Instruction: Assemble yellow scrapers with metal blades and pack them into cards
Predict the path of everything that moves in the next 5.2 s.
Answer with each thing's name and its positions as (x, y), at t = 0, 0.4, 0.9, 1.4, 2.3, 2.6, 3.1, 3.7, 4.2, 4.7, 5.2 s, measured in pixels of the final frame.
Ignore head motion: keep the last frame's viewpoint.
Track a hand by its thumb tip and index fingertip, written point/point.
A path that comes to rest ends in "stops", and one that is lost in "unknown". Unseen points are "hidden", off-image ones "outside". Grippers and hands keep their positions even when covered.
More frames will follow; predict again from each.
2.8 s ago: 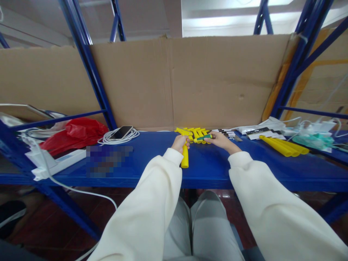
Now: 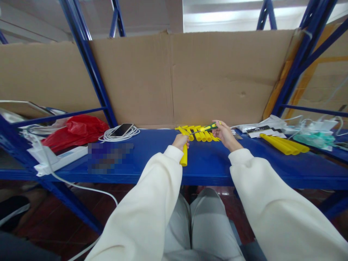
right hand: (213, 119)/(212, 122) (211, 120)/(211, 122) (211, 126)/(211, 122) (209, 124)/(210, 125) (209, 122)/(213, 128) (211, 119)/(211, 125) (210, 120)/(214, 128) (208, 128)/(210, 124) (209, 121)/(215, 128) (208, 129)/(210, 124) (207, 129)/(211, 126)

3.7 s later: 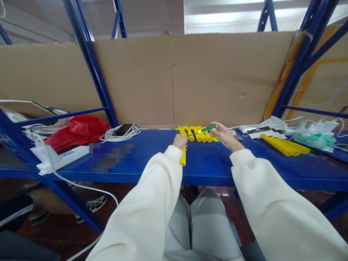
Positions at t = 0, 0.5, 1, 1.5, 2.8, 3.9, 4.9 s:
right hand: (208, 129)/(210, 124) (209, 122)/(215, 129) (208, 129)/(211, 125) (208, 129)/(212, 126) (212, 122)/(214, 127) stops

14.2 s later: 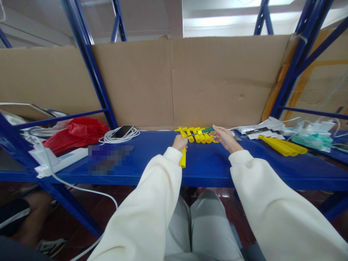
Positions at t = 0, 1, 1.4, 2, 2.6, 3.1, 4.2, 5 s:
yellow scraper: (184, 152) (184, 152) (184, 152) (185, 152) (186, 151) (189, 148) (198, 139) (198, 139)
green and yellow screwdriver: (204, 131) (203, 138) (199, 143) (202, 143) stops
left hand: (187, 139)/(190, 139) (188, 138)/(191, 138) (188, 139)/(190, 136) (190, 140)/(188, 132) (191, 143)/(193, 131) (191, 143)/(196, 134) (195, 143)/(201, 138) (195, 144)/(201, 138)
right hand: (210, 123)/(213, 130) (205, 133)/(208, 135) (203, 144)/(206, 141) unknown

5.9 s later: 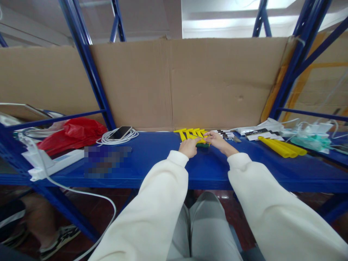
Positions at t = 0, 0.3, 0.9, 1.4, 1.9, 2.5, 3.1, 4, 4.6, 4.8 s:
yellow scraper: (198, 141) (197, 141) (192, 151) stops
left hand: (195, 148)/(201, 139) (193, 146)/(200, 138) (201, 141)/(198, 132) stops
right hand: (202, 139)/(203, 136) (203, 136)/(204, 136) (228, 143)/(226, 140) (228, 143)/(226, 141) (227, 141)/(226, 141) (226, 141)/(226, 140) (227, 142)/(226, 142) (227, 142)/(225, 142) (204, 132)/(206, 130) (199, 133)/(203, 131)

